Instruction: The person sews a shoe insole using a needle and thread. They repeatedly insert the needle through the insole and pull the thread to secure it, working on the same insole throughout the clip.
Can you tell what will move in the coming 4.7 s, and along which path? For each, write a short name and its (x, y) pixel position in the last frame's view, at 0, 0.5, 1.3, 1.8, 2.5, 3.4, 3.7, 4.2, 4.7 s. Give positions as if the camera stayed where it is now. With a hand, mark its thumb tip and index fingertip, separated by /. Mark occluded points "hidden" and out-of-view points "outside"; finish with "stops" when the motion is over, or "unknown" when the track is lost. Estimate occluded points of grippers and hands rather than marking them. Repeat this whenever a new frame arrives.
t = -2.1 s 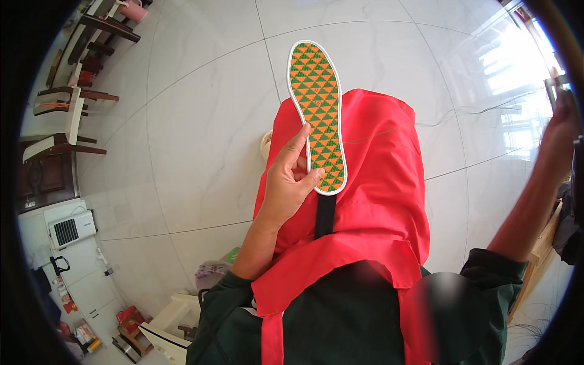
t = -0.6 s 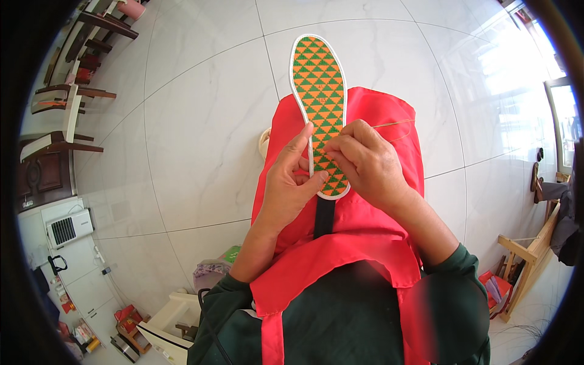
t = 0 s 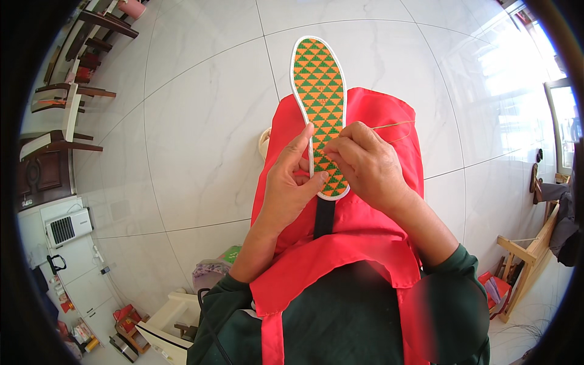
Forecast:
green and orange patterned insole: (323, 116) (324, 106) (339, 107) (417, 178) (336, 98) (308, 94) (298, 109) (268, 111) (268, 111)
sewing needle with green thread: (326, 152) hidden hidden hidden hidden (470, 166) (477, 151) (294, 142) (284, 150)
left hand: (324, 174)/(309, 128) (322, 171)/(312, 127) (325, 175)/(322, 136) (350, 204)/(374, 192) (332, 174)/(311, 118) (313, 167)/(289, 115) (289, 156)/(284, 111) (255, 159)/(282, 115) (258, 158)/(288, 118)
right hand: (339, 159)/(335, 151) (323, 169)/(321, 161) (369, 128)/(368, 120) (375, 185)/(359, 188) (425, 109)/(422, 114) (480, 166)/(479, 167) (484, 145)/(482, 147) (318, 144)/(318, 139) (303, 153)/(302, 145)

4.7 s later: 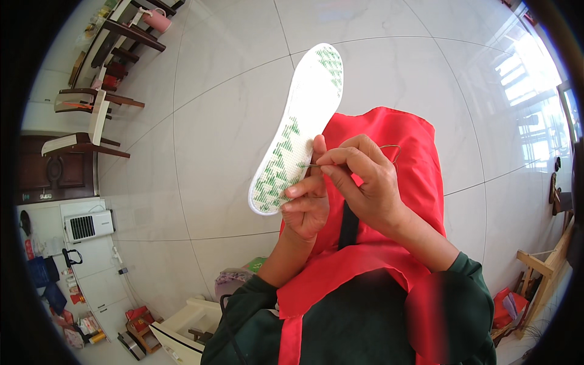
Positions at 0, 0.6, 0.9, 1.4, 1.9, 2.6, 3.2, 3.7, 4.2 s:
green and orange patterned insole: (298, 130) (300, 130) (301, 131) (307, 131) (344, 140) (362, 133) (359, 130) (331, 125) (361, 140)
sewing needle with green thread: (312, 165) (312, 167) (313, 166) (315, 166) (350, 160) (352, 166) (354, 170) (552, 190) (500, 158)
left hand: (289, 172)/(315, 137) (287, 172)/(316, 138) (289, 172)/(318, 139) (293, 172)/(321, 139) (335, 187)/(334, 137) (360, 196)/(343, 144) (359, 190)/(343, 141) (338, 173)/(318, 135) (344, 181)/(322, 145)
right hand: (329, 168)/(328, 161) (329, 169)/(328, 162) (330, 168)/(329, 162) (334, 167)/(333, 164) (346, 166)/(346, 163) (360, 178)/(354, 156) (361, 173)/(364, 168) (576, 191)/(571, 192) (522, 158)/(519, 144)

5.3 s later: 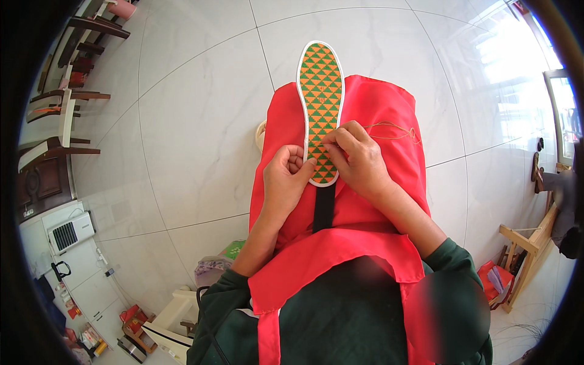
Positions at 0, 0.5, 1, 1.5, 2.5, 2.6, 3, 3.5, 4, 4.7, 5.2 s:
green and orange patterned insole: (321, 113) (321, 113) (333, 98) (353, 120) (387, 184) (386, 177) (344, 129) (374, 162) (260, 95) (274, 88) (266, 98)
sewing needle with green thread: (322, 144) (321, 145) (320, 142) hidden hidden hidden hidden hidden hidden (481, 151) (457, 119)
left hand: (314, 159)/(307, 157) (312, 159)/(306, 156) (314, 155)/(309, 149) (308, 156)/(305, 148) (335, 187)/(338, 175) (337, 188)/(341, 173) (336, 184)/(339, 159) (338, 191)/(344, 177) (275, 150)/(271, 124) (281, 139)/(270, 122) (272, 135)/(295, 113)
right hand: (330, 145)/(331, 142) (330, 151)/(329, 145) (330, 150)/(330, 145) (386, 121)/(385, 114) (357, 178)/(346, 174) (353, 177)/(347, 173) (350, 165)/(336, 158) (359, 157)/(349, 147) (460, 118)/(463, 124) (489, 148)/(487, 150) (475, 107)/(471, 100)

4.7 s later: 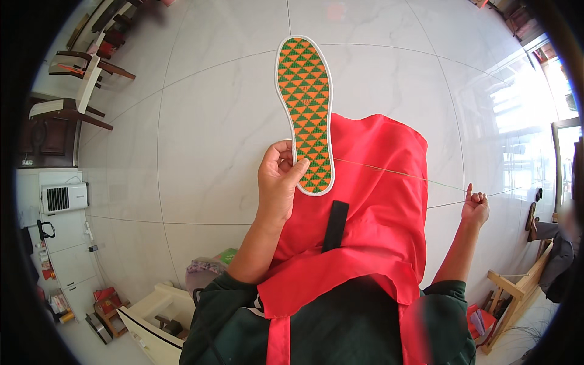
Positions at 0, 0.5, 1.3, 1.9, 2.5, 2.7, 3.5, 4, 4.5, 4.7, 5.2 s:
green and orange patterned insole: (308, 115) (301, 122) (309, 126) (313, 127) (361, 140) (360, 142) (355, 143) (350, 145) (345, 148) (339, 141) (334, 139)
sewing needle with green thread: (476, 198) (458, 167) (325, 166) (326, 166) hidden hidden hidden (365, 172) (384, 172) (485, 205) (501, 195)
left hand: (306, 161)/(299, 144) (299, 156)/(323, 141) (301, 163)/(334, 154) (306, 166)/(335, 156) (340, 179)/(333, 170) (340, 180)/(333, 171) (338, 182)/(330, 173) (330, 179)/(325, 171) (332, 184)/(329, 168) (327, 180)/(322, 164) (325, 177)/(320, 160)
right hand: (484, 195)/(482, 197) (475, 158)/(473, 152) (340, 168)/(339, 164) (343, 167)/(344, 163) (351, 174)/(344, 166) (348, 176)/(342, 166) (345, 176)/(339, 163) (370, 169)/(373, 166) (399, 177)/(399, 174) (516, 194)/(509, 181) (513, 195)/(514, 190)

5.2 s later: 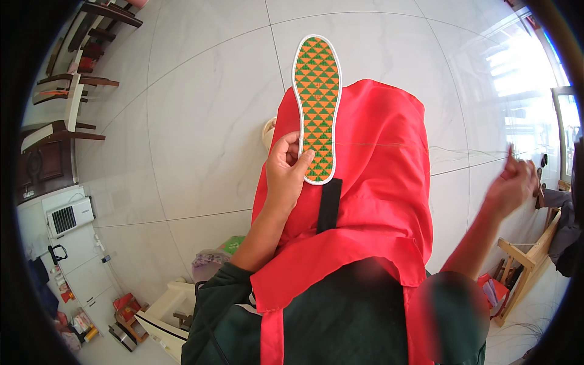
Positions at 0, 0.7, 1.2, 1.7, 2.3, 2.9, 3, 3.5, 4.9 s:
green and orange patterned insole: (318, 109) (320, 108) (319, 108) (319, 109) (327, 106) (332, 100) (330, 97) (385, 175) (320, 96)
sewing needle with green thread: (511, 162) (317, 139) (315, 139) (315, 139) hidden hidden hidden hidden (473, 162)
right hand: (524, 162)/(524, 157) (324, 140)/(326, 136) (322, 139)/(324, 137) (322, 141)/(324, 138) (318, 153)/(318, 147) (322, 148)/(324, 144) (344, 134)/(346, 131) (354, 169)/(344, 167) (480, 155)/(479, 158)

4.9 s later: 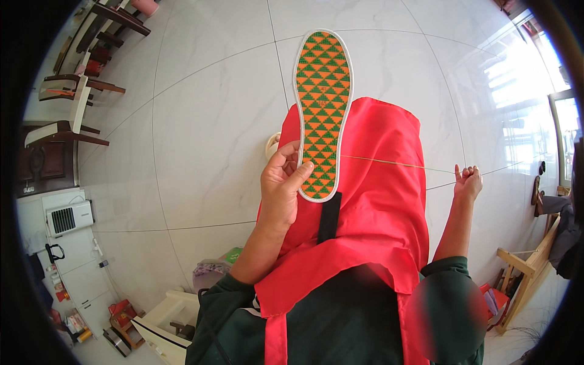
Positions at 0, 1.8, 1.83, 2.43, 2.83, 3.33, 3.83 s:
green and orange patterned insole: (322, 115) (294, 121) (298, 121) (352, 130) stops
sewing needle with green thread: (467, 173) (310, 158) (311, 158) hidden hidden hidden hidden
left hand: (310, 163)/(305, 141) (291, 161)/(317, 140) (291, 161)/(318, 140) (332, 177)/(315, 137) (332, 179)/(318, 142) (334, 173)/(329, 147) (332, 171)/(330, 151)
right hand: (475, 166)/(473, 169) (331, 162)/(327, 158) (332, 164)/(327, 158) (338, 164)/(331, 151) (347, 159)/(336, 152) (348, 160)/(335, 156) (342, 170)/(342, 162)

